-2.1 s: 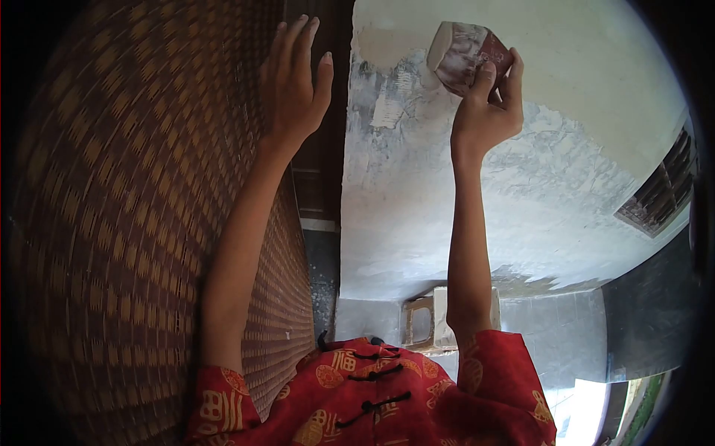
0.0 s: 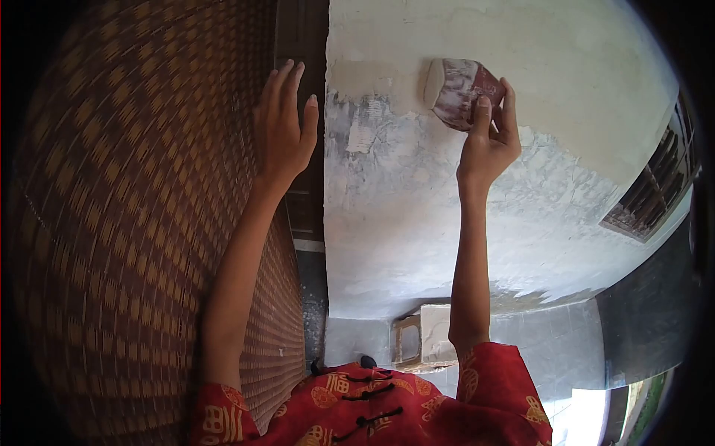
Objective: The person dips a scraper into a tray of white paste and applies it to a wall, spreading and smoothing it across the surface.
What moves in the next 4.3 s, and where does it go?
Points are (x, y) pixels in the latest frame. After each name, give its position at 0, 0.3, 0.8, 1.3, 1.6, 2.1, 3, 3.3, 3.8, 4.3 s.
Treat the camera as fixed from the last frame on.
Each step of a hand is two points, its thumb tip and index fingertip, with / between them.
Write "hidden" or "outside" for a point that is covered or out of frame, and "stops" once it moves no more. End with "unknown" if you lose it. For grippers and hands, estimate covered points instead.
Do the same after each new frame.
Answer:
red plastic scraper smeared with paste: (464, 94) (421, 85) (389, 73) (400, 90) (367, 80) (372, 77) (392, 86) (455, 96) (483, 136) (576, 255)
right hand: (478, 99)/(493, 78) (442, 90)/(456, 68) (409, 75)/(424, 53) (418, 95)/(432, 72) (395, 82)/(405, 57) (400, 80)/(412, 57) (416, 90)/(429, 67) (472, 102)/(487, 85) (508, 147)/(524, 127) (590, 268)/(592, 250)

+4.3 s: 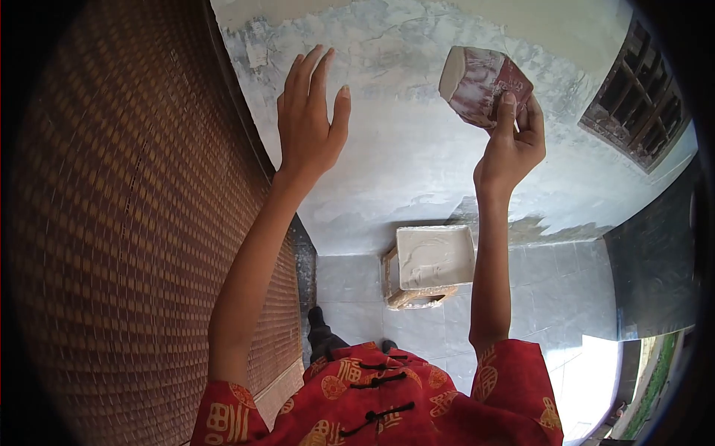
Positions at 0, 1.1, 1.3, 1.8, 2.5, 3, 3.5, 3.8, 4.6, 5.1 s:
red plastic scraper smeared with paste: (485, 86) (493, 236) (476, 254) (447, 269) (441, 276) (440, 276) (446, 272) (450, 248) (481, 109) (449, 17)
left hand: (345, 91)/(333, 52) (438, 251)/(429, 236) (428, 274)/(417, 262) (417, 286)/(399, 283) (418, 287)/(400, 290) (418, 287)/(399, 291) (414, 287)/(394, 291) (409, 265)/(389, 264) (365, 136)/(337, 99) (266, 44)/(225, 3)
right hand: (509, 95)/(513, 84) (502, 235)/(502, 230) (482, 250)/(482, 246) (451, 266)/(449, 261) (445, 273)/(442, 268) (444, 274)/(439, 269) (447, 265)/(445, 261) (456, 241)/(453, 240) (502, 109)/(485, 104) (481, 22)/(458, 19)

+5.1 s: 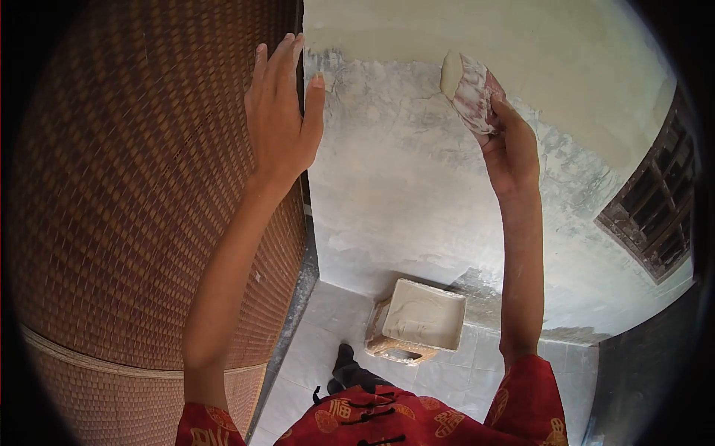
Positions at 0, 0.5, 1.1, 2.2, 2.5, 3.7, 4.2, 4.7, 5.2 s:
red plastic scraper smeared with paste: (471, 91) (418, 51) (352, 34) (327, 74) (316, 96) (353, 36) (335, 28) (329, 44) (345, 46)
left hand: (318, 81)/(299, 41) (300, 52)/(288, 24) (285, 41)/(280, 21) (284, 49)/(282, 33) stops
right hand: (497, 100)/(480, 95) (440, 51)/(428, 50) (364, 30)/(363, 31) (319, 96)/(309, 86) (314, 114)/(303, 103) (359, 35)/(367, 21) (343, 27)/(354, 13) (343, 43)/(352, 29) (351, 45)/(362, 32)

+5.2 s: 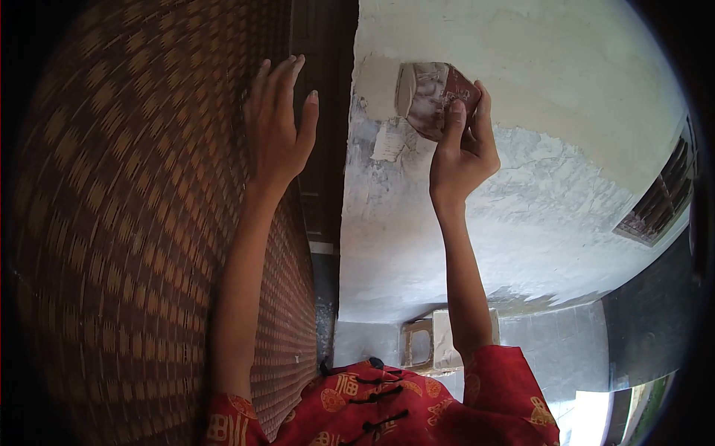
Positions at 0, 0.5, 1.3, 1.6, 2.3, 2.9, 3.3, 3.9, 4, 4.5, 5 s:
red plastic scraper smeared with paste: (437, 99) (393, 102) (382, 110) (497, 118) (377, 105) (437, 87) (416, 77) (434, 103) (487, 114) (490, 121) (505, 126)
left hand: (314, 96)/(303, 61) (319, 96)/(309, 61) (332, 97)/(323, 61) (321, 94)/(308, 59) unknown
right hand: (450, 101)/(468, 80) (418, 105)/(436, 82) (415, 113)/(430, 87) (499, 122)/(517, 107) (407, 108)/(422, 83) (464, 93)/(480, 74) (449, 82)/(465, 61) (457, 108)/(472, 88) (500, 118)/(514, 101) (503, 127)/(514, 112) (522, 132)/(534, 120)

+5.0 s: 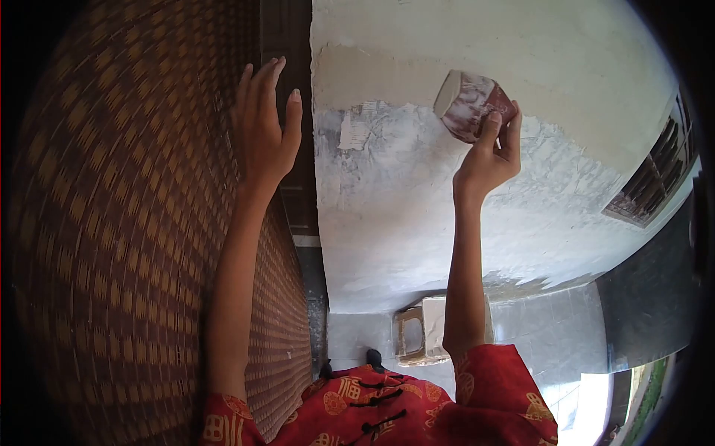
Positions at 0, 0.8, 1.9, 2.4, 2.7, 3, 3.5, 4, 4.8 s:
red plastic scraper smeared with paste: (474, 106) (369, 87) (370, 64) (355, 70) (442, 79) (422, 93) (422, 95) (412, 95) (521, 101)
right hand: (492, 111)/(505, 99) (400, 88)/(415, 66) (403, 66)/(420, 47) (387, 71)/(402, 49) (456, 83)/(473, 66) (446, 96)/(461, 81) (444, 99)/(458, 83) (437, 99)/(452, 82) (536, 110)/(547, 98)

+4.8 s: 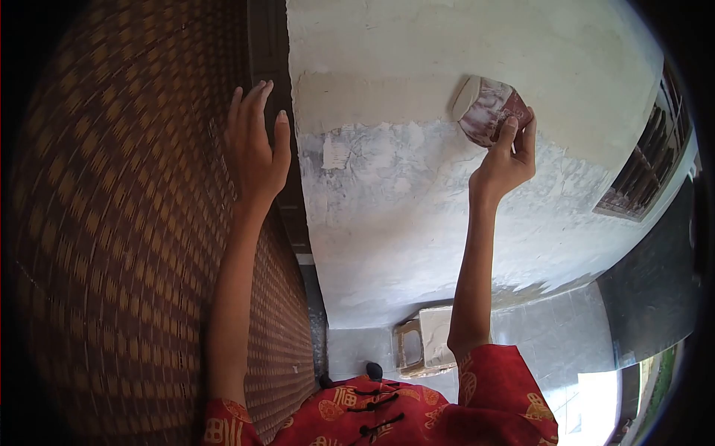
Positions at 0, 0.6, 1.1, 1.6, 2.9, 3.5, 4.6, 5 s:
red plastic scraper smeared with paste: (492, 110) (496, 120) (466, 106) (402, 98) (433, 111) (443, 110) (503, 125) (527, 117)
left hand: (282, 115)/(269, 84) (288, 117)/(275, 84) (273, 120)/(260, 90) (278, 120)/(265, 88) (302, 119)/(291, 85) (323, 116)/(313, 79) (345, 110)/(336, 75) (338, 112)/(327, 75)
right hand: (506, 118)/(518, 104) (507, 126)/(518, 112) (483, 110)/(496, 97) (425, 101)/(439, 84) (450, 113)/(463, 95) (466, 113)/(480, 97) (521, 131)/(528, 118) (545, 124)/(551, 116)

